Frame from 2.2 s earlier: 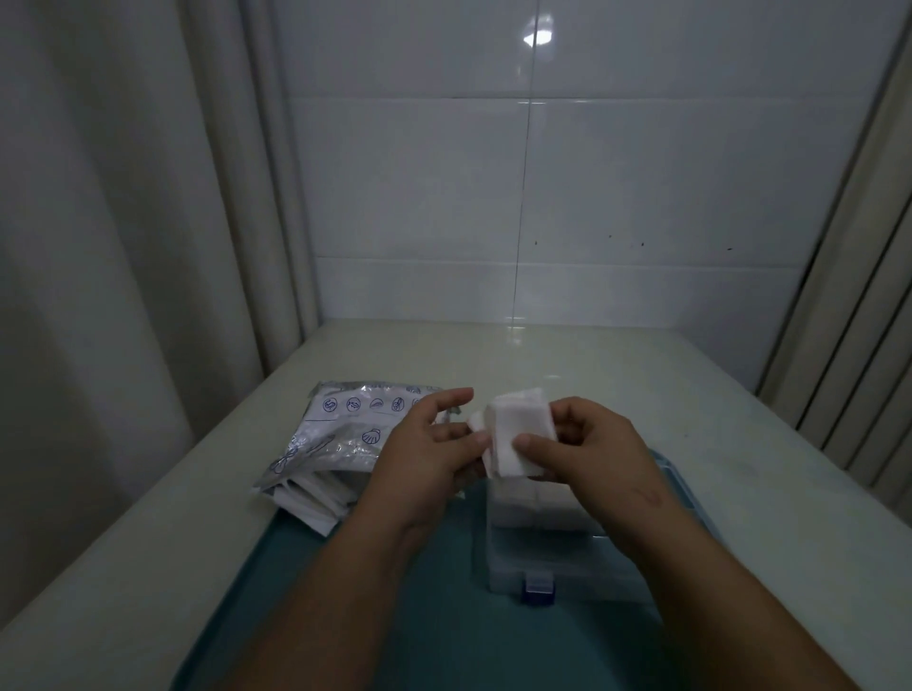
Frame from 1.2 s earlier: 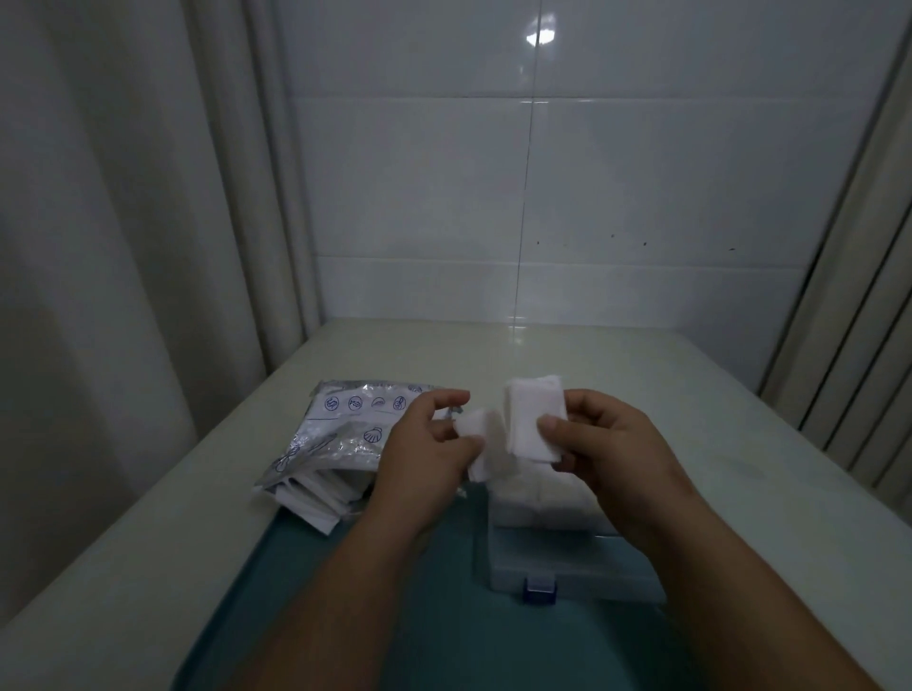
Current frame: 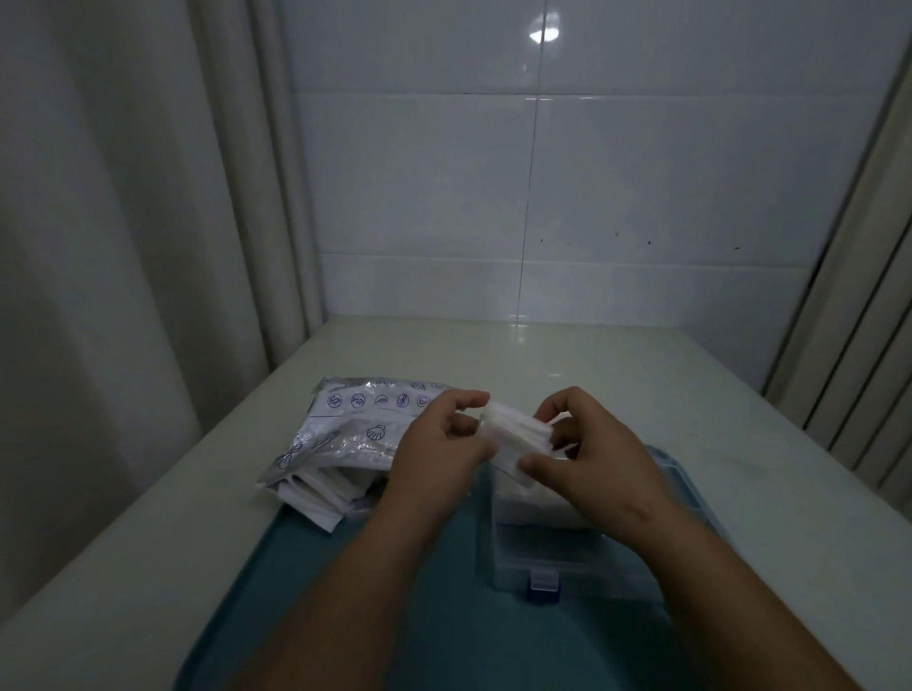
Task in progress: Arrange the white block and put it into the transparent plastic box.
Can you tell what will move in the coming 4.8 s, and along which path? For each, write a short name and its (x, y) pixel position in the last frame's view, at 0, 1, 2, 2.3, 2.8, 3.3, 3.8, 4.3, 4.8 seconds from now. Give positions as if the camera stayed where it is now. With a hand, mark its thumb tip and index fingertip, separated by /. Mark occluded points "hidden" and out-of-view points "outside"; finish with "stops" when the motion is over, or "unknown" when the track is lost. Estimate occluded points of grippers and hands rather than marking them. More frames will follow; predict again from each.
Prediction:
silver foil bag: (353, 432) (353, 432) (353, 432) (353, 432) (353, 432) (353, 432) (353, 432) (353, 432) (397, 435)
stack of white pads: (514, 437) (531, 440) (612, 412) (666, 456) (672, 489) (672, 507) (661, 502) stops
left hand: (486, 444)/(494, 397) (530, 449)/(515, 404) (592, 413)/(579, 409) (635, 441)/(639, 442) (640, 467)/(644, 459) (644, 474)/(641, 459) (593, 465)/(621, 440) (455, 435)/(482, 419) (335, 436)/(355, 423)
right hand: (513, 457)/(534, 418) (553, 416)/(580, 424) (620, 401)/(631, 406) (665, 459)/(669, 455) (669, 466)/(661, 453) (659, 490)/(678, 486) (659, 449)/(642, 445) (529, 426)/(520, 419) (444, 475)/(434, 462)

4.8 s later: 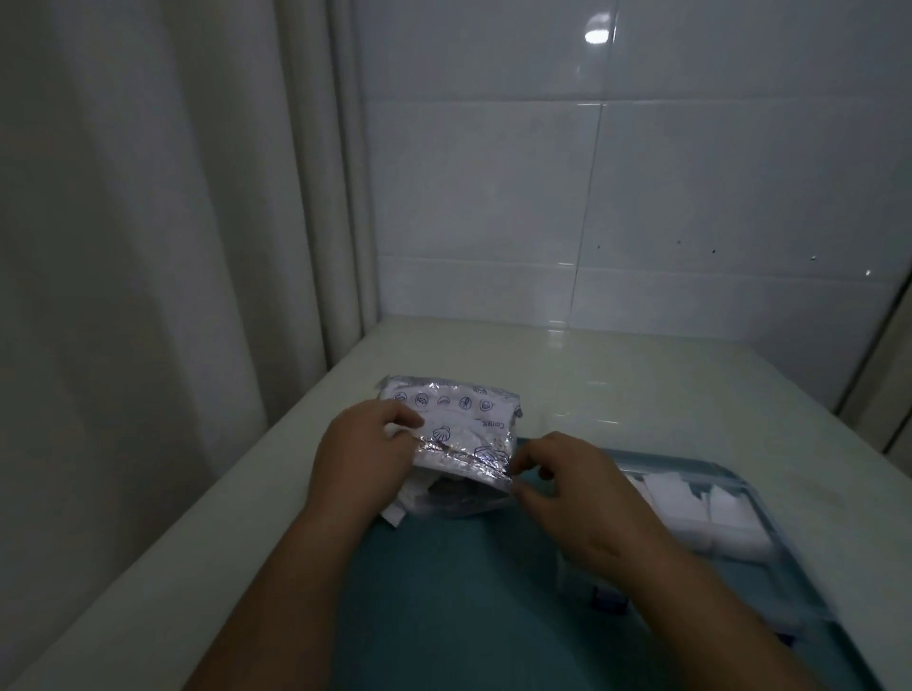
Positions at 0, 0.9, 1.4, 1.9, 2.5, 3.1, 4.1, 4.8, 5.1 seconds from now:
silver foil bag: (453, 435) (451, 433) (450, 434) (447, 433) (417, 439) stops
stack of white pads: hidden hidden hidden (442, 472) (629, 426) (635, 464) (650, 464) (711, 464) (734, 486)
left hand: (403, 432)/(423, 421) (372, 446)/(388, 434) (377, 450)/(390, 437) (379, 446)/(387, 438) (556, 416)/(557, 398) (604, 454)/(613, 425) (617, 440)/(624, 426) (677, 452)/(679, 445) (719, 469)/(720, 459)
right hand: (509, 478)/(499, 464) (397, 533)/(376, 510) (380, 543)/(385, 501) (461, 504)/(432, 478) (650, 444)/(662, 441) (632, 470)/(649, 472) (643, 460)/(676, 469) (722, 452)/(724, 456) (735, 478)/(736, 481)

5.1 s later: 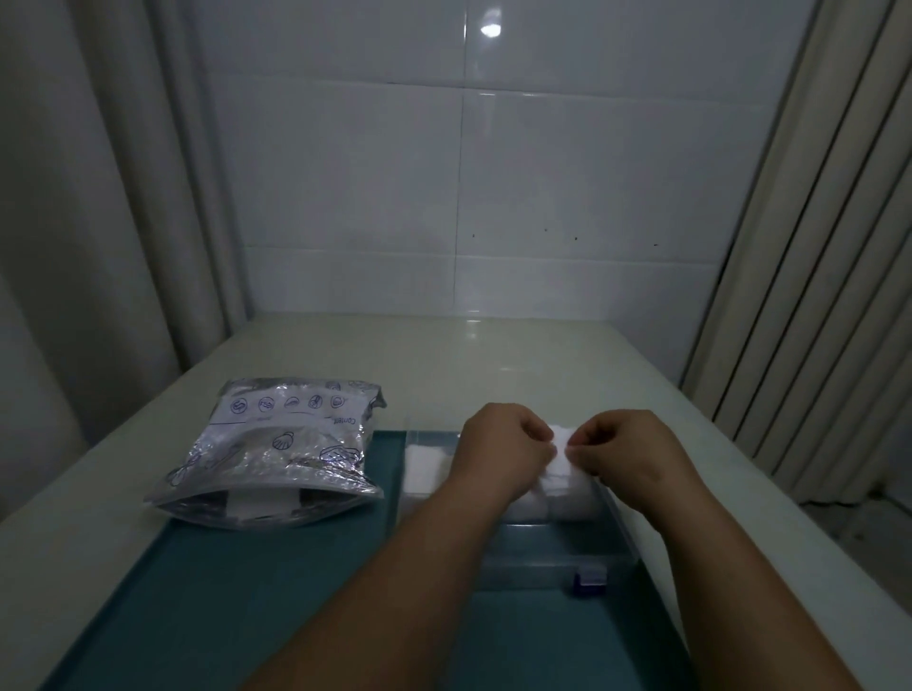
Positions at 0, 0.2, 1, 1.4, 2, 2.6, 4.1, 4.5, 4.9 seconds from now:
silver foil bag: (278, 447) (278, 447) (278, 447) (278, 447) (278, 447) (278, 447) (306, 424) (319, 434) (289, 450)
stack of white pads: (563, 456) (572, 452) (571, 486) (570, 485) (545, 484) (554, 477) (532, 472) stops
left hand: (553, 441)/(555, 432) (557, 441)/(559, 424) (555, 474)/(542, 475) (551, 467)/(547, 454) (464, 422)/(478, 411) (381, 424)/(387, 418) (215, 436)/(228, 396) (223, 429)/(232, 388) (219, 394)/(241, 396)
right hand: (568, 448)/(568, 450) (578, 438)/(576, 437) (574, 481)/(581, 472) (575, 474)/(577, 465) (530, 439)/(521, 432) (566, 476)/(569, 470) (366, 456)/(367, 435) (346, 431)/(364, 414) (338, 435)/(347, 410)

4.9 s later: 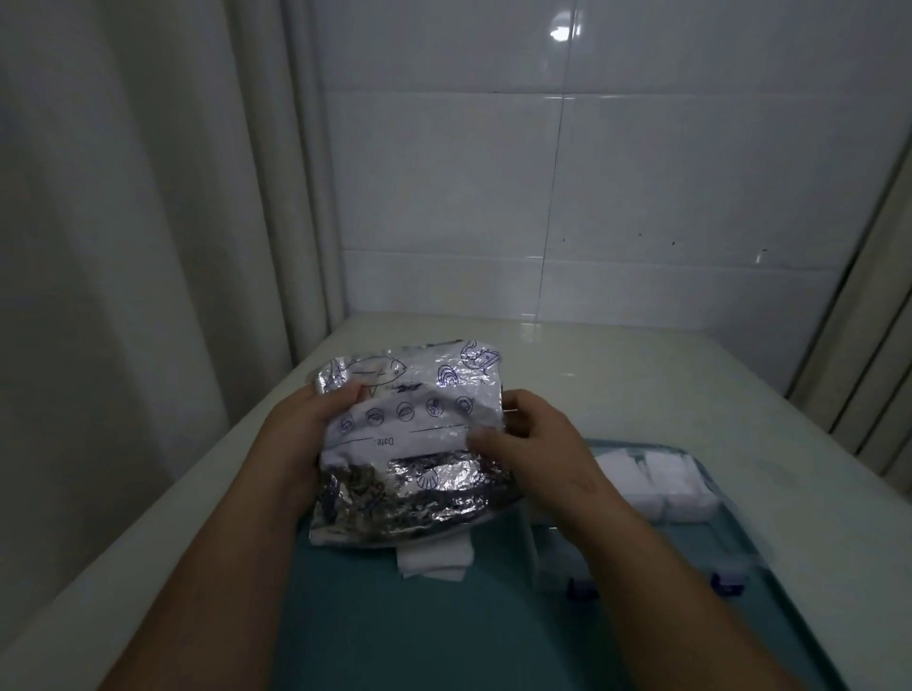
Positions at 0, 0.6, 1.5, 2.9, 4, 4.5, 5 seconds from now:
silver foil bag: (410, 442) (418, 439) (418, 404) (409, 418) stops
stack of white pads: hidden hidden (425, 512) (422, 511) (408, 470) (467, 426) (562, 427)
left hand: (361, 386)/(375, 389) (358, 367)/(376, 382) (370, 395)/(370, 404) (424, 551)/(444, 487) (398, 467)/(411, 459) (456, 434)/(461, 392) (517, 439)/(522, 416)
right hand: (470, 430)/(475, 408) (469, 415)/(474, 448) (492, 424)/(504, 389) (531, 444)/(525, 438) (472, 499)/(455, 451) (535, 412)/(522, 413) (576, 432)/(585, 412)

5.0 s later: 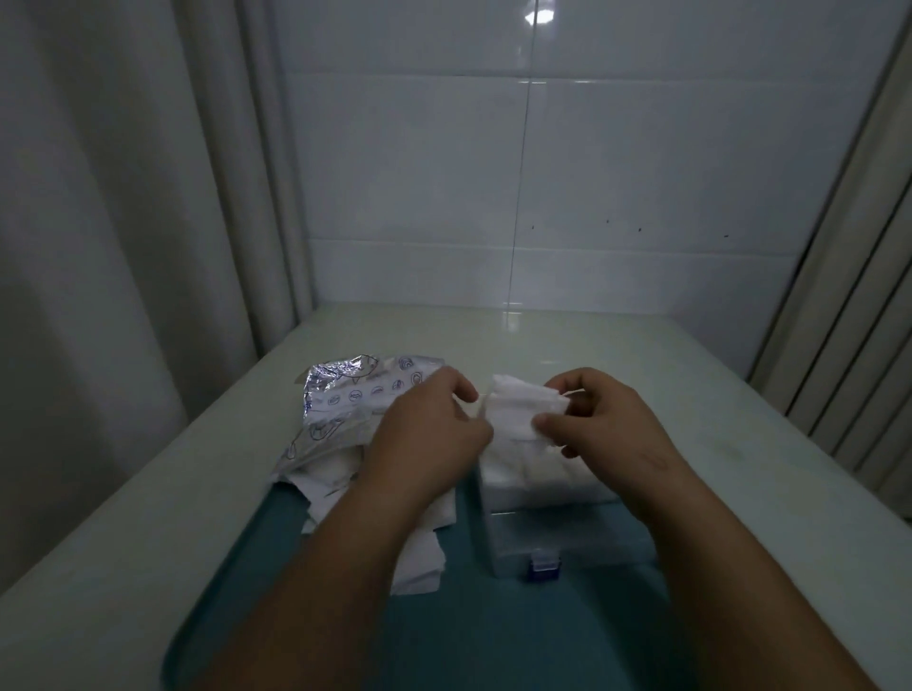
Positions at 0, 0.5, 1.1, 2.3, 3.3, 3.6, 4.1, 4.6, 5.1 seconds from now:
stack of white pads: (522, 412) (526, 424) (493, 447) (511, 430) (498, 510) (498, 522) (502, 510) stops
left hand: (476, 425)/(480, 402) (480, 473)/(485, 445) (464, 375)/(485, 378) (492, 422)/(496, 397) (495, 474)/(476, 464) (495, 497)/(498, 487) (499, 495)/(499, 469) (487, 488)/(498, 469) (455, 445)/(457, 445)
right hand: (533, 417)/(542, 396) (542, 428)/(535, 406) (500, 447)/(505, 422) (518, 410)/(537, 384) (515, 505)/(514, 497) (514, 509)/(512, 505) (523, 505)/(512, 494) (509, 508)/(500, 481) (515, 464)/(507, 463)

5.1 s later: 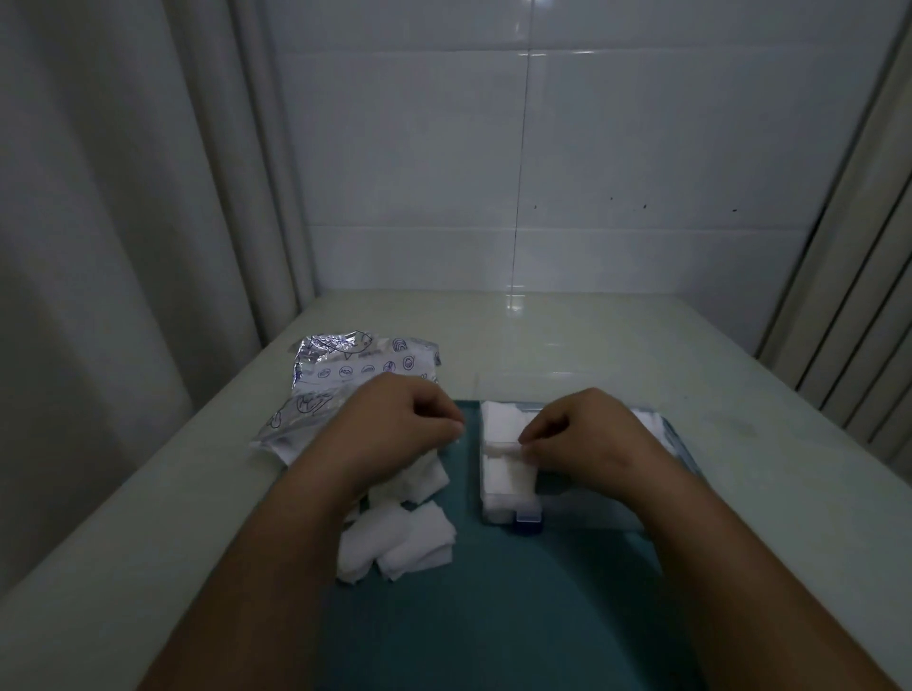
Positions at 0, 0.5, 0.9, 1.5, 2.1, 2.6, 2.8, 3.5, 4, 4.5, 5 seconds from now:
stack of white pads: (370, 539) (370, 539) (386, 540) (378, 500) (462, 392) (489, 410) (494, 417) (494, 419) (497, 422) (484, 398) (493, 404)
stack of white pads: (420, 540) (420, 540) (404, 550) (419, 470) (525, 383) (519, 383) (513, 381) (506, 383) (522, 383) (513, 399) (515, 405)
left hand: (462, 426)/(465, 426) (401, 512)/(385, 496) (383, 571)/(375, 520) (363, 511)/(385, 466) (444, 382)/(445, 328) (482, 398)/(493, 363) (480, 393)/(481, 380) (492, 384)/(499, 400) (493, 392)/(506, 387) (493, 399)/(473, 329) (509, 389)/(483, 365)
right hand: (523, 444)/(516, 444) (453, 473)/(442, 465) (407, 553)/(390, 492) (455, 473)/(432, 431) (536, 406)/(529, 361) (536, 406)/(515, 373) (525, 411)/(529, 354) (521, 408)/(521, 363) (539, 380)/(549, 358) (518, 400)/(532, 385) (519, 401)/(537, 393)

